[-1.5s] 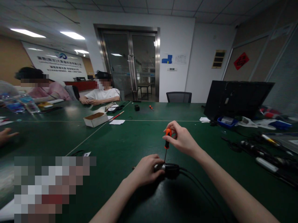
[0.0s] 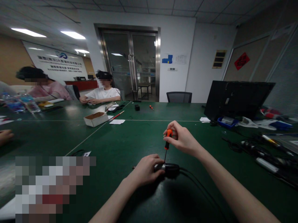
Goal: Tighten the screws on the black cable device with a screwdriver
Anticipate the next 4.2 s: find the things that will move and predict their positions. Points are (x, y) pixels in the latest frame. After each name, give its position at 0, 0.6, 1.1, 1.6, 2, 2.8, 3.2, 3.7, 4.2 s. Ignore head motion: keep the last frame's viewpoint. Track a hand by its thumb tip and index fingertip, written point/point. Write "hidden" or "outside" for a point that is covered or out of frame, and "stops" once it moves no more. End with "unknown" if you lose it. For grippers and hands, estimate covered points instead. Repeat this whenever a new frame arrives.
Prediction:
orange and black screwdriver: (167, 141) (168, 141) (165, 141) (169, 140) (167, 140) (169, 139) (169, 139) (170, 140) (172, 137)
right hand: (164, 139)/(167, 132) (167, 138)/(167, 132) (167, 137)/(162, 132) (164, 137)/(169, 132) (167, 135)/(166, 132) (164, 137)/(167, 133) (165, 137)/(166, 134) (166, 136)/(165, 132) (169, 132)/(170, 130)

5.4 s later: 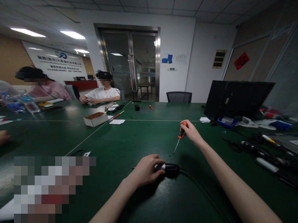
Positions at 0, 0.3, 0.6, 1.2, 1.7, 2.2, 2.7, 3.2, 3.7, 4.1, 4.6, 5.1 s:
orange and black screwdriver: (181, 133) (176, 136) (175, 168) (261, 185) (212, 166) (176, 152) (174, 156) (172, 161) (169, 166) (170, 165) (170, 164) (195, 157)
black and silver cabled device: (164, 168) (164, 169) (165, 171) (239, 175) (254, 164) (257, 166) stops
left hand: (163, 172)/(166, 166) (162, 176)/(166, 167) (165, 179)/(167, 170) (166, 170)/(167, 166) (165, 170)/(166, 166) (164, 171)/(164, 169) (164, 172)/(164, 170) (162, 169)/(163, 168) unknown
right hand: (181, 125)/(180, 125) (172, 141)/(171, 141) (170, 182)/(171, 175) (244, 181)/(245, 184) (254, 168)/(260, 171) (174, 157)/(170, 155) (169, 154)/(167, 155) (169, 161)/(168, 164) (166, 165)/(165, 166) (165, 163)/(164, 165) (167, 164)/(165, 166) (188, 154)/(185, 157)

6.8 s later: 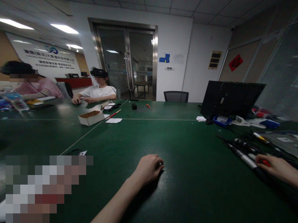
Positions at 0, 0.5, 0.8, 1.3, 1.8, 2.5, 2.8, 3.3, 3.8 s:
orange and black screwdriver: (265, 163) (264, 163) (266, 165) (250, 162) (191, 165) (174, 165) (175, 168) (175, 147) (170, 147)
black and silver cabled device: (248, 161) (248, 161) (248, 161) (240, 159) (182, 165) (158, 171) stops
left hand: (161, 166)/(163, 167) (161, 166)/(163, 167) (161, 167)/(163, 167) (162, 167)/(163, 168) (167, 173)/(170, 158) (156, 178)/(161, 163) (160, 183)/(165, 167) (159, 179)/(167, 168) (159, 177)/(166, 168)
right hand: (256, 154)/(255, 163) (257, 156)/(256, 163) (256, 159)/(256, 163) (241, 161)/(243, 165) (186, 174)/(184, 166) (168, 180)/(167, 170) (168, 185)/(167, 172) (168, 149)/(166, 144) (158, 144)/(163, 139)

